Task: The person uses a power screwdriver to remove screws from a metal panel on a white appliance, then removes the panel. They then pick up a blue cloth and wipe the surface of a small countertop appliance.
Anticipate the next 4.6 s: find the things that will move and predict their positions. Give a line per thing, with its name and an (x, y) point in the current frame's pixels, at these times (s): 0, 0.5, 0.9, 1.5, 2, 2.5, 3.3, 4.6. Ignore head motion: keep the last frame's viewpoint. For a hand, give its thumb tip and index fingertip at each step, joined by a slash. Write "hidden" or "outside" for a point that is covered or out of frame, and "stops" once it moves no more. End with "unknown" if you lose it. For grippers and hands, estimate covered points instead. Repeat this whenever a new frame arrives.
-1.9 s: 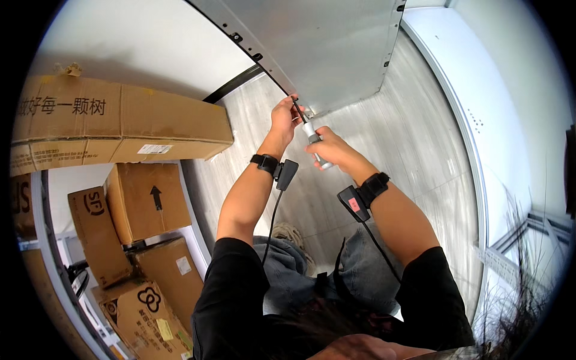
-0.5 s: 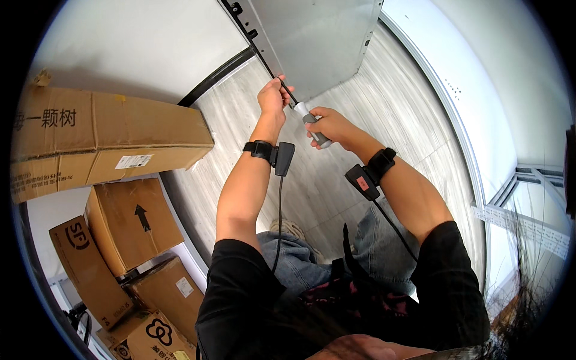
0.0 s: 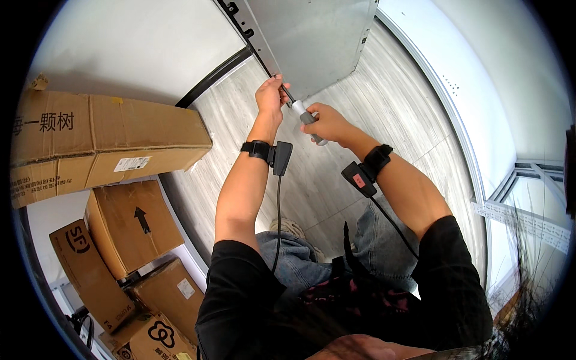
grey and white power screwdriver: (303, 112) (308, 116) (307, 118) (307, 118) (302, 121) (305, 121) (335, 112) (455, 116)
left hand: (278, 78)/(283, 76) (286, 78)/(287, 76) (285, 76)/(288, 77) (286, 75)/(289, 75) (284, 77)/(288, 77) (285, 78)/(288, 77) (297, 74)/(304, 74) (433, 72)/(432, 72)
right hand: (303, 128)/(306, 120) (310, 137)/(310, 119) (307, 140)/(310, 126) (305, 141)/(310, 126) (304, 142)/(309, 129) (305, 141)/(309, 128) (344, 132)/(342, 126) (458, 127)/(458, 125)

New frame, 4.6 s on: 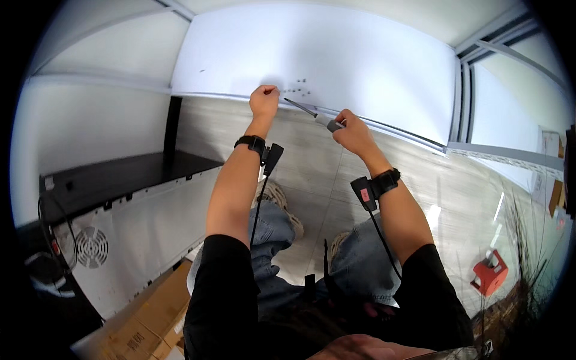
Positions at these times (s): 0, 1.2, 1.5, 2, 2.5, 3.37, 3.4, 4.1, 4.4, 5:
grey and white power screwdriver: (326, 121) (226, 205) (228, 224) (236, 240) stops
left hand: (276, 90)/(275, 90) (200, 201)/(204, 194) (205, 224)/(210, 218) (209, 233)/(213, 228) (208, 233)/(211, 228) (208, 232)/(210, 228) (208, 232)/(210, 228) (210, 230)/(211, 230) stops
right hand: (337, 133)/(339, 122) (235, 210)/(236, 202) (241, 232)/(238, 224) (240, 247)/(242, 238) (241, 247)/(242, 240) (240, 244)/(242, 240) (240, 244)/(242, 240) (241, 246)/(242, 238) (243, 244)/(242, 238) (242, 249)/(241, 238)

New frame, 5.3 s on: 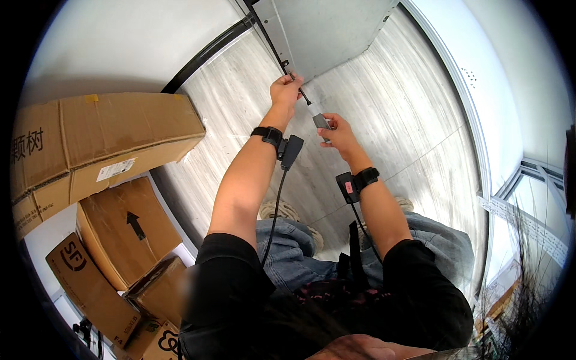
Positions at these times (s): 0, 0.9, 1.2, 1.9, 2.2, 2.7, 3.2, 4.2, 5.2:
grey and white power screwdriver: (316, 114) (317, 115) (319, 114) (319, 116) (322, 119) (364, 110) (429, 131) (463, 130) (321, 127)
left hand: (299, 78)/(298, 78) (299, 77)/(298, 77) (301, 79)/(298, 78) (298, 79)/(299, 77) (294, 76)/(300, 78) (337, 63)/(337, 66) (414, 78)/(415, 80) (453, 92)/(452, 88) (291, 99)/(297, 97)
right hand: (318, 130)/(321, 118) (323, 124)/(322, 117) (321, 125)/(322, 116) (325, 125)/(324, 118) (329, 126)/(326, 120) (376, 118)/(370, 114) (438, 140)/(432, 135) (465, 138)/(461, 133) (335, 135)/(332, 134)

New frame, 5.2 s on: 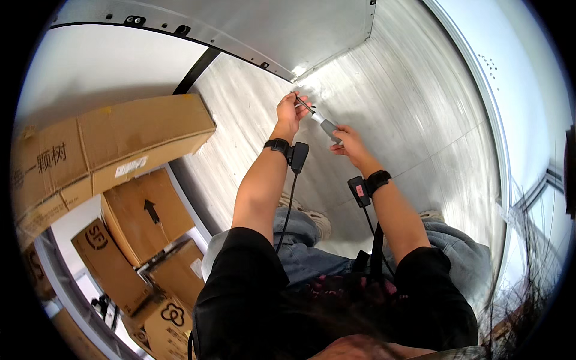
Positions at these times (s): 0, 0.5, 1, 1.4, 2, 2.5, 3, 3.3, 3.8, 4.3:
left hand: (292, 95)/(298, 92) (296, 86)/(303, 83) (294, 83)/(301, 80) (294, 83)/(300, 81) (298, 85)/(301, 81) stops
right hand: (335, 131)/(334, 128) (332, 126)/(329, 127) (330, 122)/(326, 126) (333, 120)/(326, 128) (328, 122)/(326, 127) (323, 130)/(327, 118) (328, 130)/(329, 120) (329, 131)/(328, 119) (325, 132)/(325, 121) (321, 134)/(325, 118)

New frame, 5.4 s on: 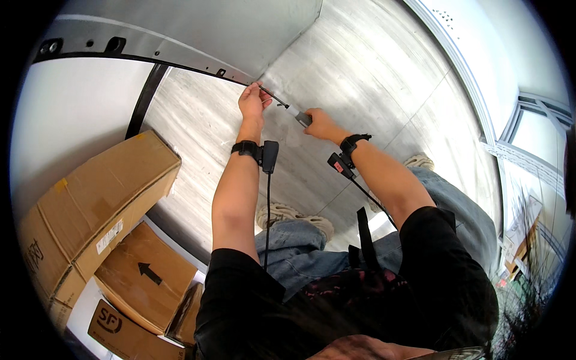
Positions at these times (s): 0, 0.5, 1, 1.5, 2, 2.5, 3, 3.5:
grey and white power screwdriver: (297, 113) (332, 68) (448, 28) (476, 77) (469, 76) (466, 77) (460, 68) (468, 70)
left hand: (256, 83)/(261, 82) (277, 46)/(284, 49) outside/(402, 2) (457, 36)/(457, 41) (444, 27)/(440, 27) (444, 29)/(441, 27) (435, 30)/(431, 29) (434, 31)/(433, 38)
right hand: (305, 130)/(305, 120) (352, 82)/(347, 81) (470, 49)/(458, 39) (479, 87)/(476, 85) (472, 86)/(470, 83) (471, 86)/(468, 83) (465, 78)/(464, 75) (473, 80)/(471, 76)

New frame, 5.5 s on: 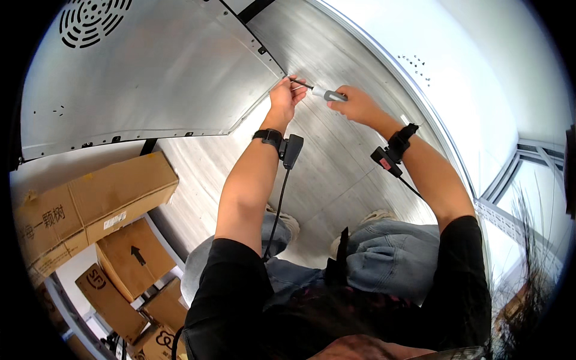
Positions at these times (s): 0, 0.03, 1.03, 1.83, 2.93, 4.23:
grey and white power screwdriver: (323, 93) (323, 95) (314, 109) stops
right hand: (329, 104)/(336, 101) (328, 105)/(336, 103) (323, 114)/(324, 119) (326, 109)/(321, 116) (316, 117)/(324, 112) (318, 121)/(320, 110)

